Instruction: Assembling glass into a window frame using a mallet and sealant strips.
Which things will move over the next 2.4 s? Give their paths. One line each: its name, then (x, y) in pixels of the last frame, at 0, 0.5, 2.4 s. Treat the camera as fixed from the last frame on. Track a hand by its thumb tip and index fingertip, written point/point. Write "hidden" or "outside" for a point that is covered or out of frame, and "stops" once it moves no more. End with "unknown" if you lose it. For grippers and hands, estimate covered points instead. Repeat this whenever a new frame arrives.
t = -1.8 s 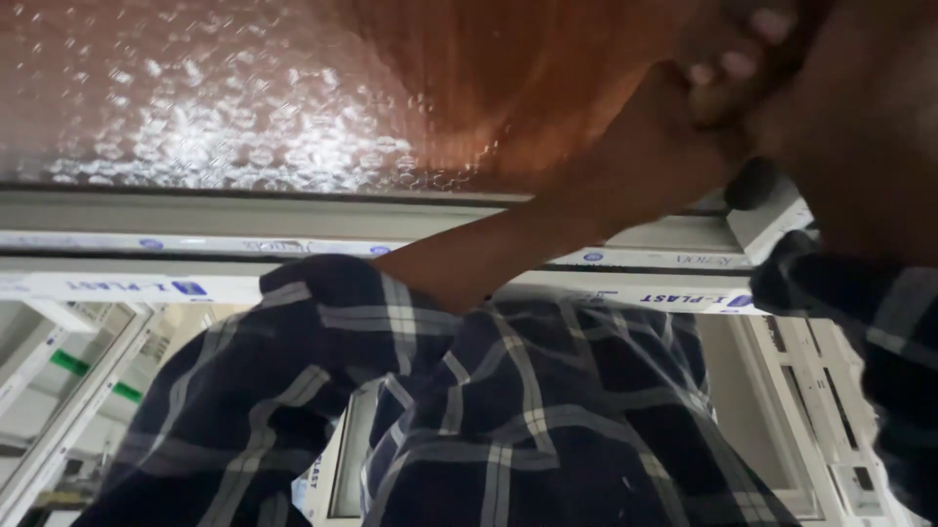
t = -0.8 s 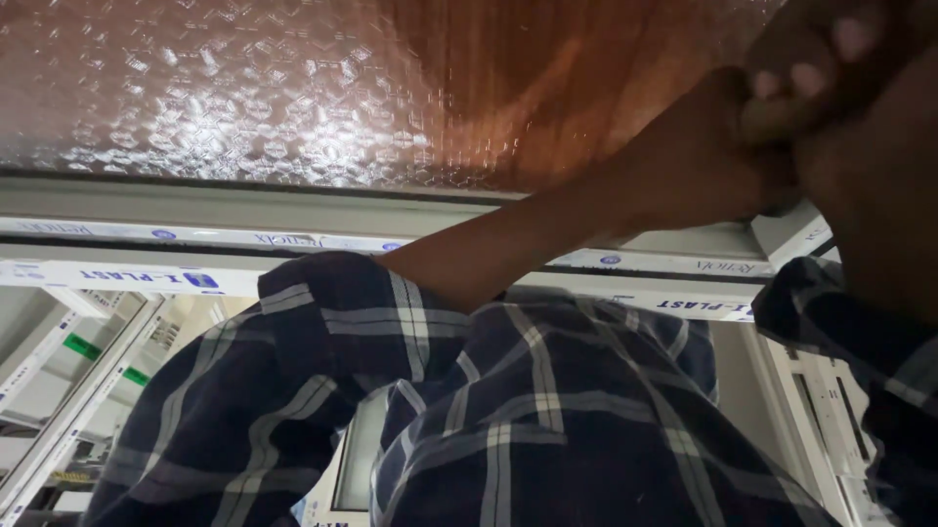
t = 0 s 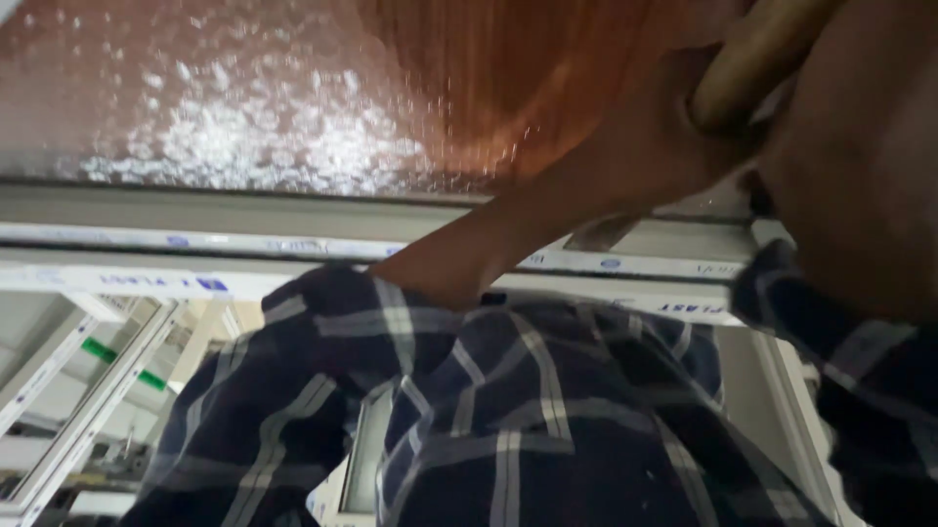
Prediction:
chisel with wooden handle and teal collar: (703, 117) (649, 183) hidden
left hand: (786, 131)/(789, 52) (849, 73)/(768, 132) (813, 96)/(808, 81)
right hand: (822, 85)/(788, 99) (907, 121)/(879, 126) unknown

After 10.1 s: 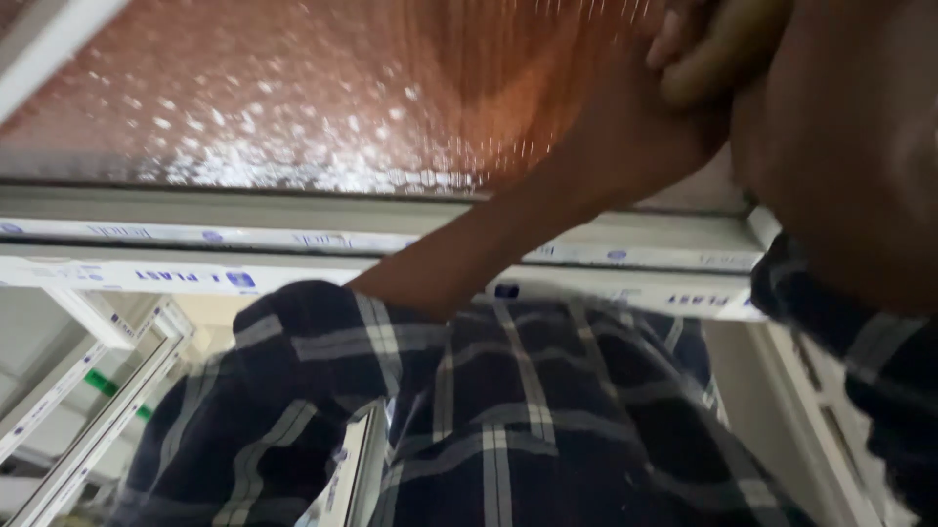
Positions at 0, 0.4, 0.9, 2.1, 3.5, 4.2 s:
chisel with wooden handle and teal collar: (689, 85) (654, 112) outside hidden (470, 94) (470, 94)
red-tipped mallet with black grip: (737, 194) (737, 194) outside outside (524, 121) (56, 48)
long white glazing bead strip: (51, 47) (51, 47) (51, 47) (554, 17) (360, 163) (385, 150)
left hand: (747, 110)/(731, 56) (737, 142)/(728, 33) (714, 57)/outside (755, 133)/(812, 92) (117, 111)/(22, 162) (134, 129)/(24, 160)

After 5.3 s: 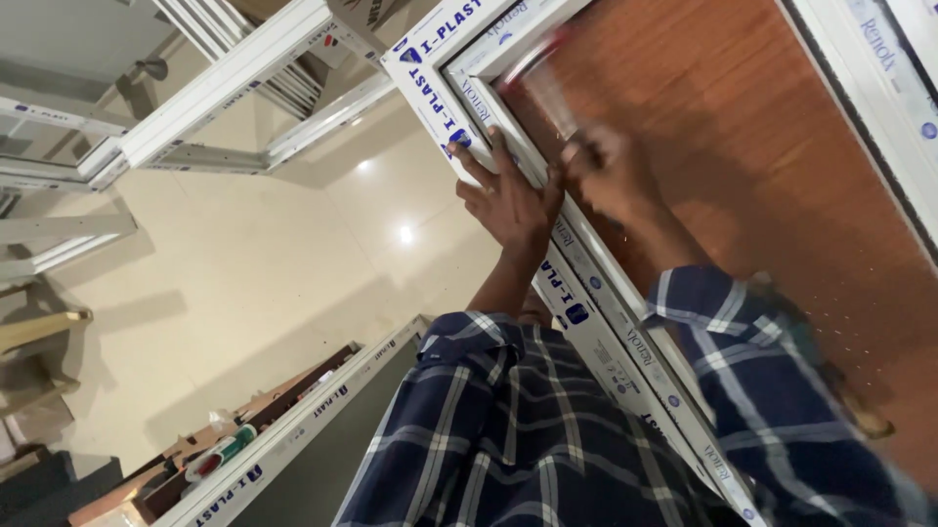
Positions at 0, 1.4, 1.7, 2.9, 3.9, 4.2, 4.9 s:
chisel with wooden handle and teal collar: (813, 351) (813, 351) (813, 351) (813, 351) (852, 357) (847, 347) (854, 285)
red-tipped mallet with black grip: (564, 124) outside outside outside outside outside outside
long white glazing bead strip: (616, 281) (777, 355) (782, 346) (783, 343) (722, 391) (722, 391) (717, 401)
left hand: (554, 174)/(488, 133) (775, 362)/(783, 347) (771, 355)/(780, 339) (768, 348)/(785, 337) (798, 358)/(854, 353) (814, 330)/(845, 333) (656, 349)/(648, 342)
right hand: (579, 141)/(584, 108) outside outside outside (908, 476)/outside (919, 507)/outside outside

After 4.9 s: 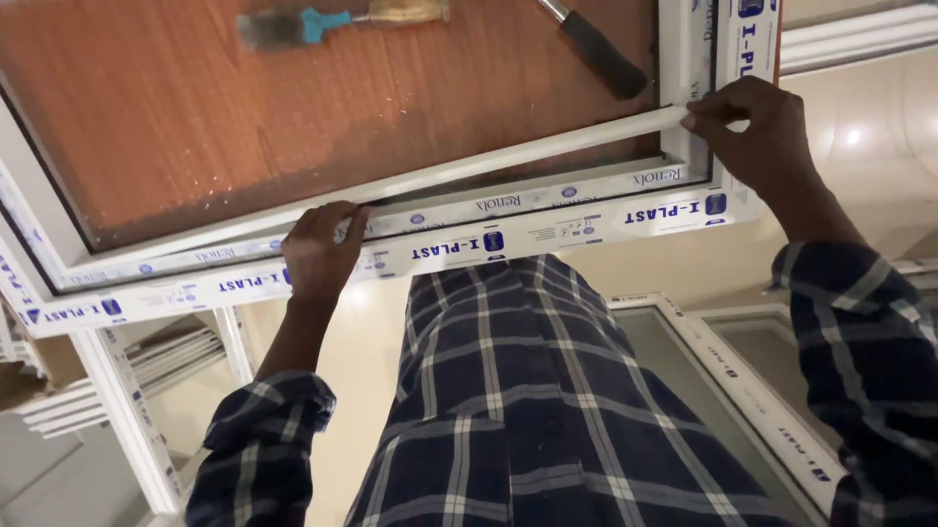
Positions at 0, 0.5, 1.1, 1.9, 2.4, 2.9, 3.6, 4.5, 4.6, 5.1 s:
red-tipped mallet with black grip: (575, 26) (575, 26) (575, 26) hidden hidden hidden (717, 146) (700, 123) (675, 171) (665, 155)
long white glazing bead strip: (388, 187) (321, 191) (310, 191) (390, 179) (431, 179) (406, 188) (367, 188) (356, 192) (355, 196) (357, 201)
left hand: (366, 208)/(353, 212) (356, 187)/(335, 203) (352, 188)/(334, 207) (354, 192)/(341, 198) (369, 185)/(350, 201) (526, 260)/(498, 164) (534, 256)/(501, 165) (456, 251)/(427, 171) (454, 244)/(428, 175) (456, 253)/(434, 179)
right hand: (690, 121)/(704, 110) (702, 139)/(717, 133) (685, 165)/(699, 155) (686, 169)/(712, 155) (701, 169)/(708, 151) (657, 99)/(671, 87) (802, 139)/(792, 108) (758, 117)/(749, 95) (744, 140)/(739, 117) (747, 137)/(725, 112)

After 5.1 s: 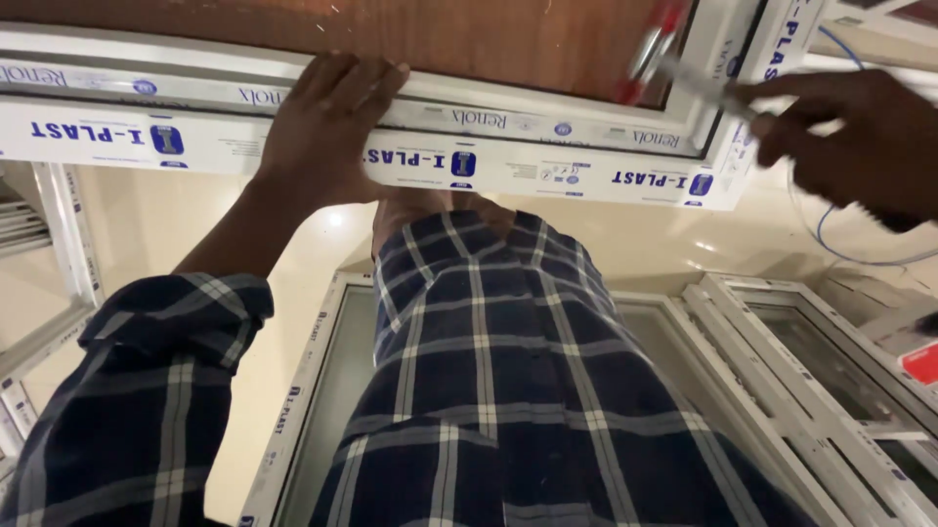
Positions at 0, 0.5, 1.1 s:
red-tipped mallet with black grip: (740, 110) (845, 41) (769, 78)
right hand: (764, 125)/(746, 90) (788, 98)/(776, 67) (777, 98)/(771, 59)

